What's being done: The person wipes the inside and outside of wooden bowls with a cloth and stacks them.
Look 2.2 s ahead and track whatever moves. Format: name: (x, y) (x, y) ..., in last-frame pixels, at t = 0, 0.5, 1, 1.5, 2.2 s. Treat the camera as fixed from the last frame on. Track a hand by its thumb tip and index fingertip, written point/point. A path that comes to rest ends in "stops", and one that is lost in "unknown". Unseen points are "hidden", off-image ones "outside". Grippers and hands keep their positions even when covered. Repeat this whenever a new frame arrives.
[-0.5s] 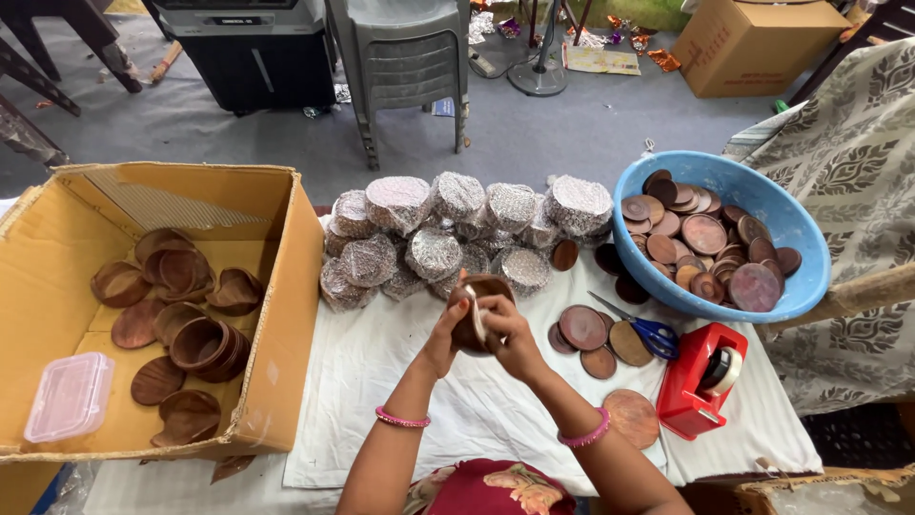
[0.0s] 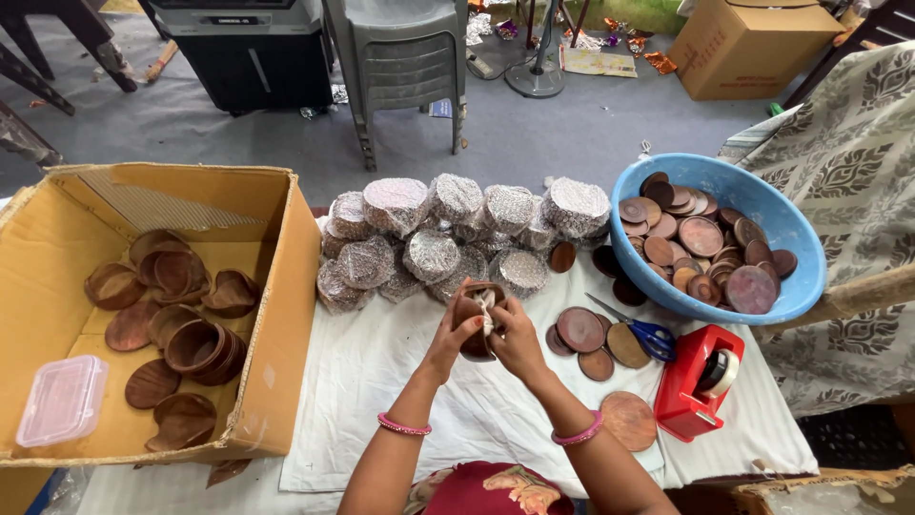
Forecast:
dark wooden bowl: (479, 320) (490, 351) (493, 348) (474, 336) (483, 343)
small white wiping cloth: (485, 309) (480, 306) (476, 312) (518, 301) (480, 297)
left hand: (478, 318)/(469, 281) (486, 334)/(490, 312) (494, 341)/(487, 310) (473, 336)/(470, 318) (477, 332)/(471, 315)
right hand: (492, 326)/(489, 312) (493, 321)/(486, 300) (501, 312)/(488, 293) (521, 302)/(513, 281) (494, 317)/(477, 298)

